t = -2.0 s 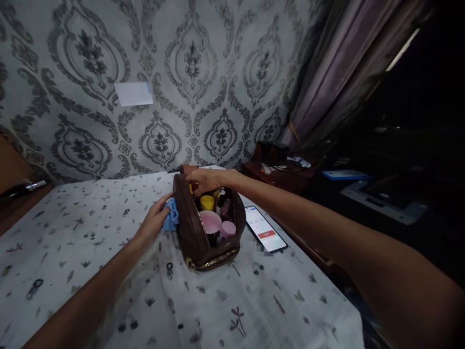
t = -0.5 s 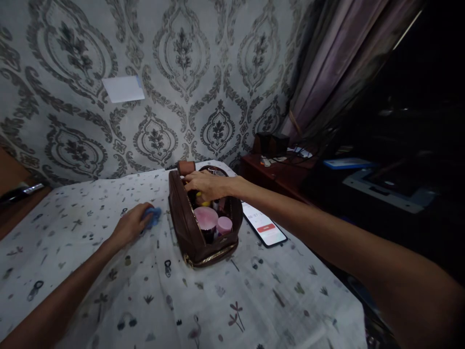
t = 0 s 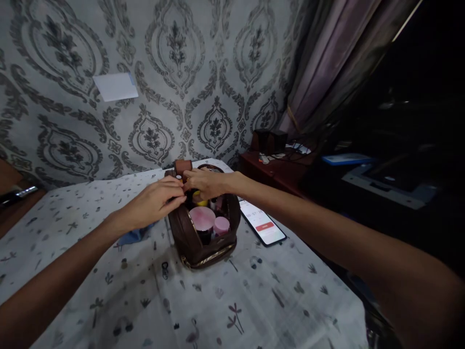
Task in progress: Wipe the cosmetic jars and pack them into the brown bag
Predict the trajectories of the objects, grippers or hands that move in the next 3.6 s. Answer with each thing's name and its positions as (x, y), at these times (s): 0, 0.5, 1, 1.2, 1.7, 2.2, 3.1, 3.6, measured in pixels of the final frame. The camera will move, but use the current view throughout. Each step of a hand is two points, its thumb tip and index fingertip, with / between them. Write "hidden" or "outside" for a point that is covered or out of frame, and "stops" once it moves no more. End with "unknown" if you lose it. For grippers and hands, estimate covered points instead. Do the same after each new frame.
amber jar with red lid: (182, 181) (181, 183) hidden hidden hidden (188, 170) stops
left hand: (184, 195)/(183, 204) (183, 201)/(188, 201) (179, 199)/(186, 196) (179, 199)/(186, 199) (183, 206)/(186, 197) (179, 197)/(185, 195) (178, 192)/(184, 195) (175, 198)/(183, 197)
right hand: (195, 199)/(185, 197) (194, 194)/(184, 195) (188, 187)/(180, 188) (185, 186)/(178, 186) (185, 190)/(178, 189) (189, 175)/(180, 168) (194, 169)/(186, 159) (192, 172)/(183, 160)

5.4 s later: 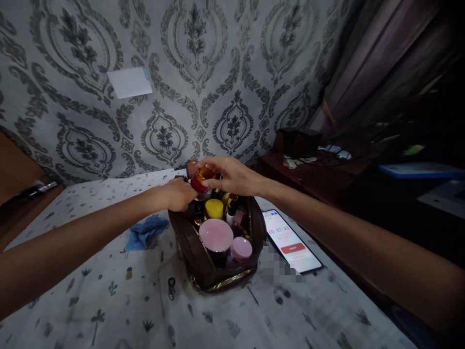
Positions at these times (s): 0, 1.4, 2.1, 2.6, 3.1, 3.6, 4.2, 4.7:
amber jar with red lid: (202, 178) (217, 166) (219, 166) (212, 170) (211, 169) (208, 170) (195, 187) hidden
left hand: (184, 205)/(193, 202) (191, 199)/(202, 184) (199, 180)/(207, 173) (198, 184)/(206, 175) unknown
right hand: (205, 183)/(197, 176) (219, 170)/(214, 153) (223, 169)/(217, 154) (215, 174)/(209, 159) (212, 173)/(205, 160) (209, 174)/(201, 160) (198, 196)/(192, 193) (200, 199)/(195, 197)

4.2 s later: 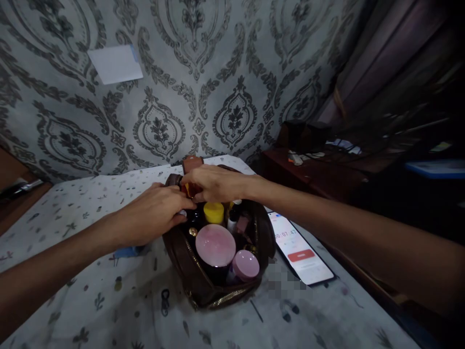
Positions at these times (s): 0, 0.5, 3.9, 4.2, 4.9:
amber jar with red lid: (190, 188) hidden (197, 201) stops
left hand: (186, 216)/(196, 212) (184, 216)/(195, 208) (192, 191)/(189, 189) (197, 214)/(198, 208) (195, 216)/(192, 207)
right hand: (194, 199)/(187, 195) (197, 202)/(191, 199) (226, 190)/(215, 198) unknown

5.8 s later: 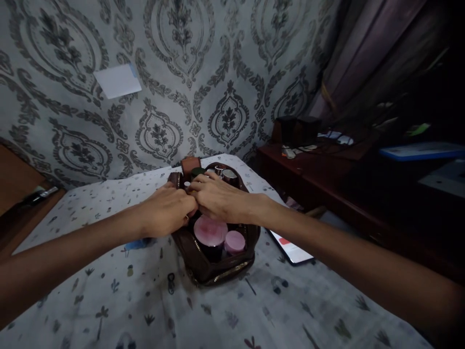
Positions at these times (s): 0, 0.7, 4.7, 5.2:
brown cosmetic bag: (214, 227) (214, 227) hidden (208, 215)
left hand: (186, 217)/(186, 221) (182, 207)/(185, 208) unknown
right hand: (197, 204)/(199, 208) (198, 209)/(195, 205) (216, 224)/(221, 228) (218, 242)/(211, 228)

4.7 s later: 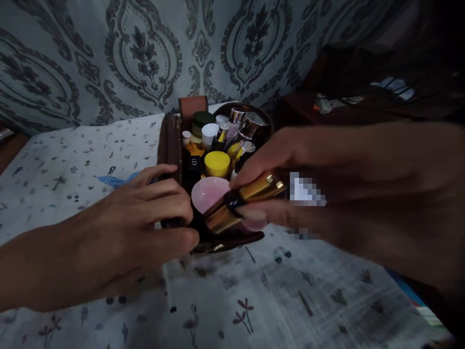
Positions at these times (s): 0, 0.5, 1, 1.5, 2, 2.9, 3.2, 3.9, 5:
gold and black cosmetic bottle: (240, 202) hidden (250, 217) (242, 229) (234, 233) (215, 237) (224, 247) stops
brown cosmetic bag: hidden (217, 179) (216, 185) (211, 205) (209, 210) (215, 206) (219, 215) (217, 197) (216, 195)

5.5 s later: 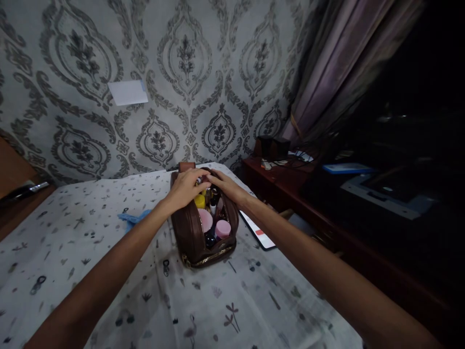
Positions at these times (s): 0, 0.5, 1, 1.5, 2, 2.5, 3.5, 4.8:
left hand: (208, 183)/(211, 175) (204, 182)/(206, 180) (211, 187)/(209, 180) (215, 202)/(215, 185) (214, 203)/(212, 197) (215, 204)/(209, 201) (205, 190)/(201, 185) (188, 172)/(193, 170)

